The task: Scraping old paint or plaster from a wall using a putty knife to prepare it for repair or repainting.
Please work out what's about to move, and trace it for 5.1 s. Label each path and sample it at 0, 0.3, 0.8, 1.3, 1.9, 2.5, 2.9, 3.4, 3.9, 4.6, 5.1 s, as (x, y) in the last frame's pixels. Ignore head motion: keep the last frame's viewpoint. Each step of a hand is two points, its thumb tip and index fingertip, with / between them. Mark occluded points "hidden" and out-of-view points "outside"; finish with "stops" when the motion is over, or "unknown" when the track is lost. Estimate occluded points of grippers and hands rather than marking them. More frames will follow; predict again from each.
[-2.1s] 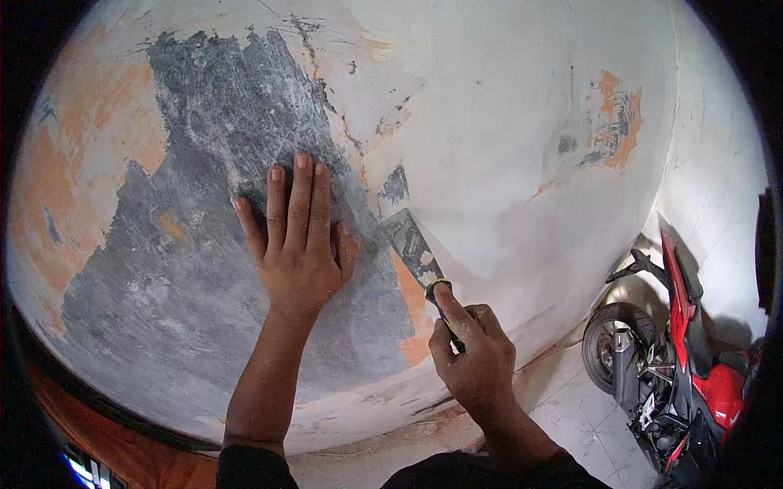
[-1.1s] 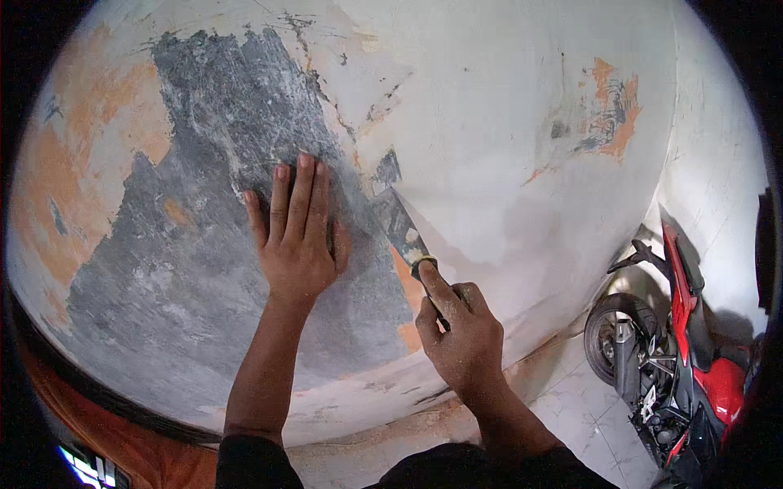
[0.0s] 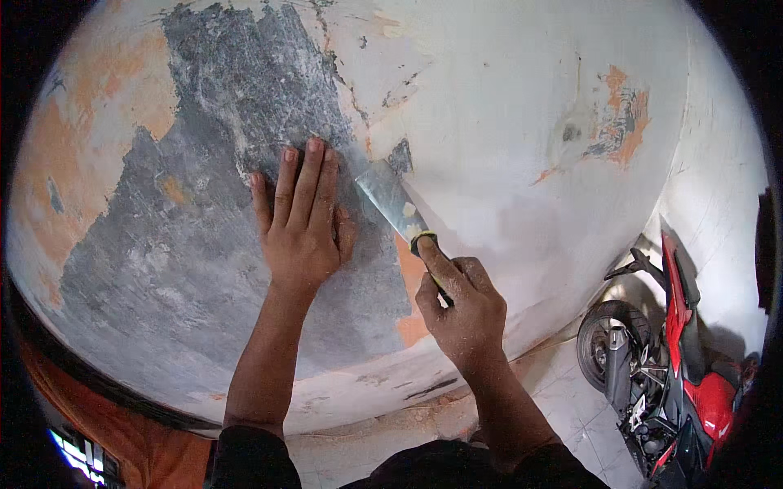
putty knife with black and yellow handle: (414, 230) (415, 242) (416, 254) (409, 244) (405, 242) (413, 260) (420, 243) (418, 257) (420, 233) (425, 241) (430, 229)
left hand: (334, 203)/(327, 155) (330, 208)/(329, 161) (330, 212)/(324, 164) stops
right hand: (431, 281)/(426, 238) (430, 296)/(429, 251) (426, 307)/(425, 264) (424, 302)/(423, 252) (418, 299)/(420, 255) (420, 312)/(423, 264) (435, 298)/(435, 251) (425, 314)/(430, 264) (428, 290)/(433, 240) (431, 298)/(439, 247) (443, 285)/(445, 240)

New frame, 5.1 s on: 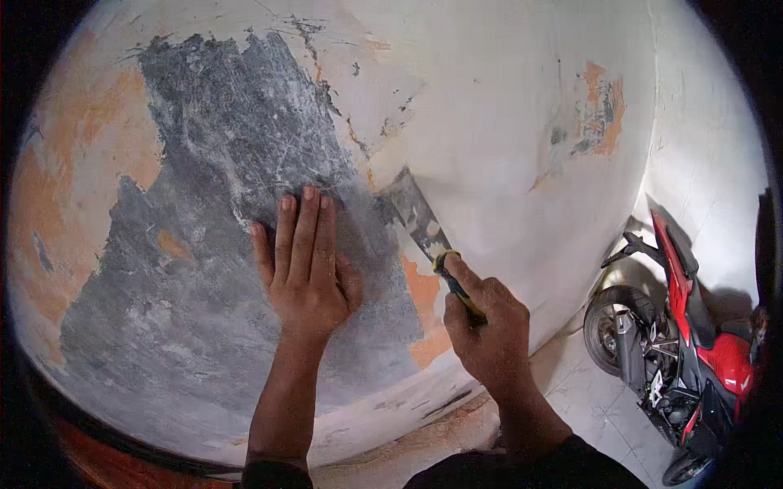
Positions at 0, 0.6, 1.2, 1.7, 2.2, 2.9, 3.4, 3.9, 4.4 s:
putty knife with black and yellow handle: (438, 248) (431, 225) (439, 259) (425, 225) (424, 225) (435, 247) (433, 228) (441, 248) (420, 215)
right hand: (458, 302)/(455, 257) (456, 285)/(452, 237) (453, 311)/(455, 263) (452, 284)/(444, 235) (451, 281)/(443, 232) (449, 301)/(449, 248) (458, 278)/(449, 231) (467, 295)/(455, 249) (455, 269)/(439, 220)

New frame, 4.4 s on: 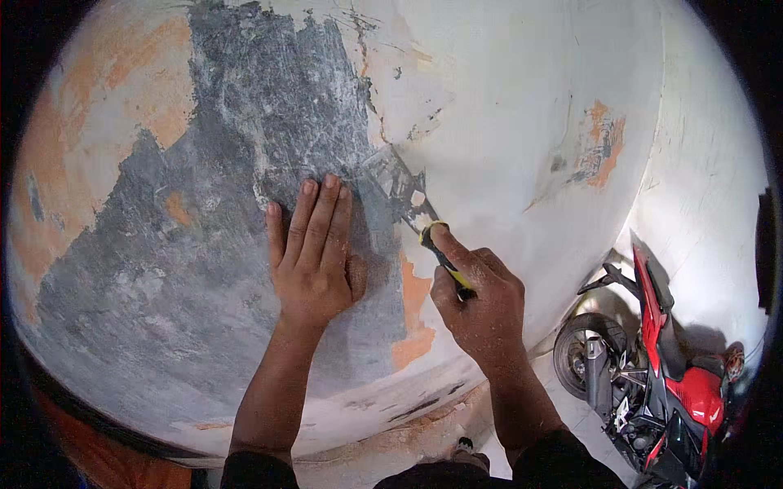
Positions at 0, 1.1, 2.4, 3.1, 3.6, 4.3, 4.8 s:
putty knife with black and yellow handle: (425, 221) (446, 244) (440, 218) (441, 229) (442, 233) (435, 223) (429, 221)
left hand: (341, 244)/(342, 193) (334, 239)/(334, 190) (334, 247)/(334, 197) (330, 246)/(331, 197) stops
right hand: (450, 277)/(443, 228) (463, 289)/(460, 247) (466, 270)/(461, 228) (464, 277)/(459, 238) (462, 277)/(461, 238) (450, 263)/(449, 224) (444, 268)/(448, 225)

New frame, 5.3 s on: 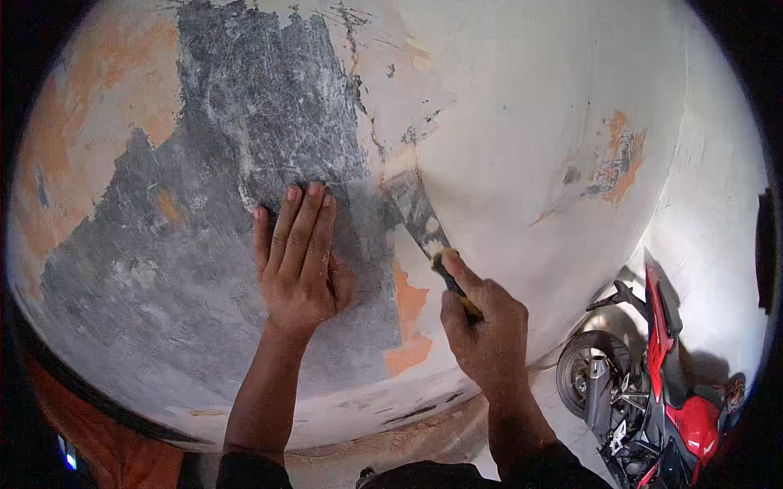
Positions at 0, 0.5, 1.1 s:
putty knife with black and yellow handle: (437, 247) (412, 211) (431, 267)
right hand: (452, 295)/(452, 246) (438, 273)/(431, 224) (438, 316)/(444, 268)

